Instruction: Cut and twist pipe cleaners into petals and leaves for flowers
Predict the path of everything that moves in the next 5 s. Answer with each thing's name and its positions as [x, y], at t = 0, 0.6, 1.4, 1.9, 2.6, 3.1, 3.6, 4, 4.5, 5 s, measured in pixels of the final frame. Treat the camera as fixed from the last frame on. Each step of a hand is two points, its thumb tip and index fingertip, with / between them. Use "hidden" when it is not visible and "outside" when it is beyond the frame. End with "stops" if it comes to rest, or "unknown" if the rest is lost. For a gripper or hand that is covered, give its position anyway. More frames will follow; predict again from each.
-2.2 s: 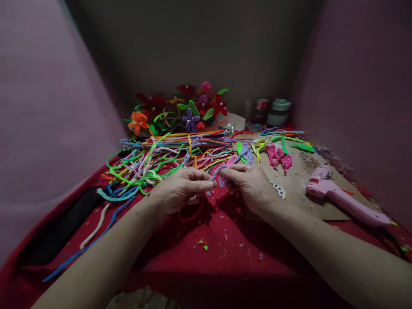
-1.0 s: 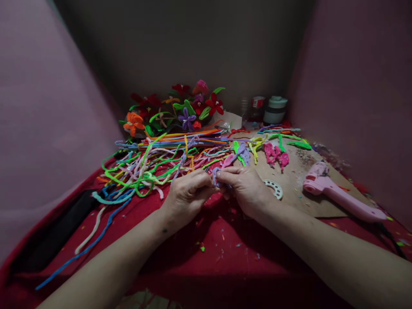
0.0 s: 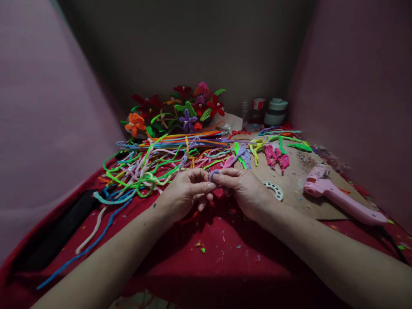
left hand: [217, 186]/[211, 183] [221, 195]/[214, 189] [218, 188]/[215, 190] [212, 181]/[209, 181] [212, 184]/[210, 182] [217, 182]/[212, 182] [217, 184]/[212, 185] [220, 185]/[211, 188] [216, 180]/[211, 183] [214, 183]/[211, 186]
right hand: [212, 176]/[213, 180] [219, 170]/[221, 176] [217, 171]/[221, 176] [217, 180]/[217, 187] [214, 177]/[217, 182] [214, 180]/[223, 186] [218, 170]/[221, 175] [217, 169]/[218, 176] [214, 175]/[218, 180] [216, 180]/[215, 183]

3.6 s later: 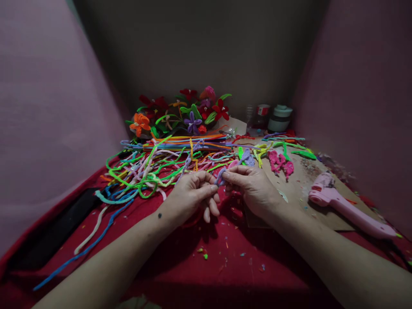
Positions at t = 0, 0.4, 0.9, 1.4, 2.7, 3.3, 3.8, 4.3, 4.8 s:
left hand: [223, 188]/[217, 189] [226, 189]/[217, 192] [222, 184]/[217, 187] [220, 187]/[217, 190] [218, 192]/[217, 189] [217, 195]/[217, 191] [223, 192]/[222, 191] [222, 186]/[217, 195] [216, 192]/[219, 198]
right hand: [224, 174]/[227, 179] [224, 173]/[224, 180] [221, 179]/[224, 184] [222, 184]/[221, 187] [219, 182]/[217, 186] [219, 184]/[220, 189] [221, 181]/[223, 182] [223, 177]/[225, 182] [222, 180]/[224, 182]

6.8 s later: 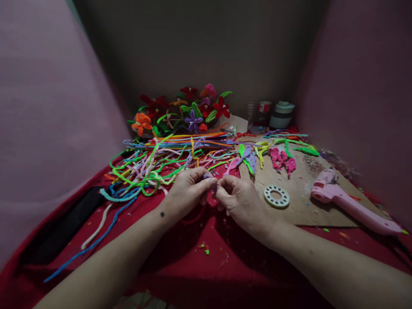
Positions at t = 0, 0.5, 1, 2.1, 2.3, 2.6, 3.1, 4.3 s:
lavender pipe cleaner petal: [211, 181] [211, 183] [213, 183] [212, 187] [212, 187] [212, 189] [219, 173] [217, 180]
left hand: [218, 180]/[213, 188] [217, 188]/[213, 191] [218, 186]/[218, 186] [216, 182]/[210, 188] [216, 183]/[213, 188] [217, 183]/[209, 189] [220, 187]/[216, 189] [219, 172]/[213, 183]
right hand: [218, 188]/[216, 196] [217, 192]/[216, 200] [216, 194]/[216, 195] [215, 186]/[220, 200] [214, 190]/[220, 200] [214, 193]/[218, 203] [215, 180]/[223, 190] [213, 184]/[221, 194]

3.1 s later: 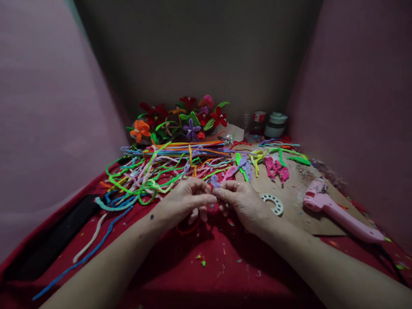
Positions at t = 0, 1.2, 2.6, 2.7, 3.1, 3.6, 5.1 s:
lavender pipe cleaner petal: [216, 183] [213, 189] [208, 180] [208, 182] [207, 186] [211, 194] [211, 196]
left hand: [217, 196]/[213, 199] [216, 182]/[210, 193] [220, 183]/[216, 187] [220, 185]/[216, 188] [218, 189]/[213, 190] [214, 195]/[213, 195] [212, 196]/[212, 193]
right hand: [212, 190]/[219, 199] [210, 193]/[218, 203] [215, 192]/[218, 198] [216, 193]/[220, 198] [216, 195]/[220, 197] [216, 198]/[217, 203] [214, 200]/[217, 203]

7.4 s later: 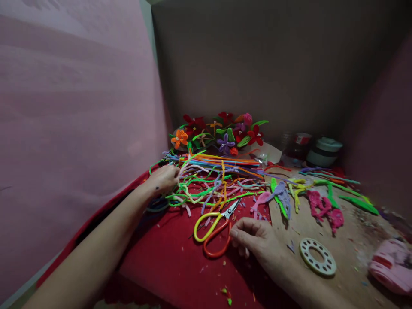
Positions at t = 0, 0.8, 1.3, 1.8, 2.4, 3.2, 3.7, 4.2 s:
long lavender pipe cleaner: hidden hidden [200, 157] [187, 140] [194, 121] [267, 197] [272, 194] [263, 199]
left hand: [178, 178]/[176, 181] [210, 162]/[212, 160] [212, 172]/[213, 174] [187, 147]/[187, 148] [201, 123]/[200, 122] [233, 212]/[224, 203] [208, 226]/[213, 215] [224, 229]/[227, 223]
right hand: [228, 228]/[235, 241] [229, 226]/[235, 238] [231, 228]/[235, 238] [230, 230]/[236, 239] [230, 229]/[235, 242] [269, 198]/[265, 205] [275, 194]/[273, 200] [266, 200]/[267, 207]

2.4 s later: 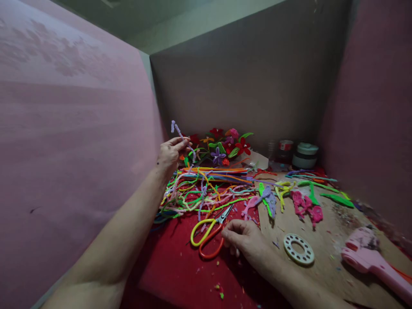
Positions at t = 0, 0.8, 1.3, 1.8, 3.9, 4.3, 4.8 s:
red and yellow handled scissors: [212, 230] [212, 230] [209, 224] [209, 231] [209, 251] stops
long lavender pipe cleaner: [185, 141] [245, 198] [250, 195] [244, 201] [234, 228] hidden hidden
left hand: [190, 142]/[190, 141] [221, 215]/[214, 208] [202, 231]/[207, 221] [214, 230]/[218, 226] [164, 285]/[161, 289] [206, 187]/[202, 191] [190, 175]/[189, 179]
right hand: [220, 230]/[225, 242] [245, 199]/[245, 205] [251, 195]/[253, 201] [245, 201]/[248, 207] [233, 226]/[230, 224] [232, 225]/[229, 226] [231, 226]/[228, 228]

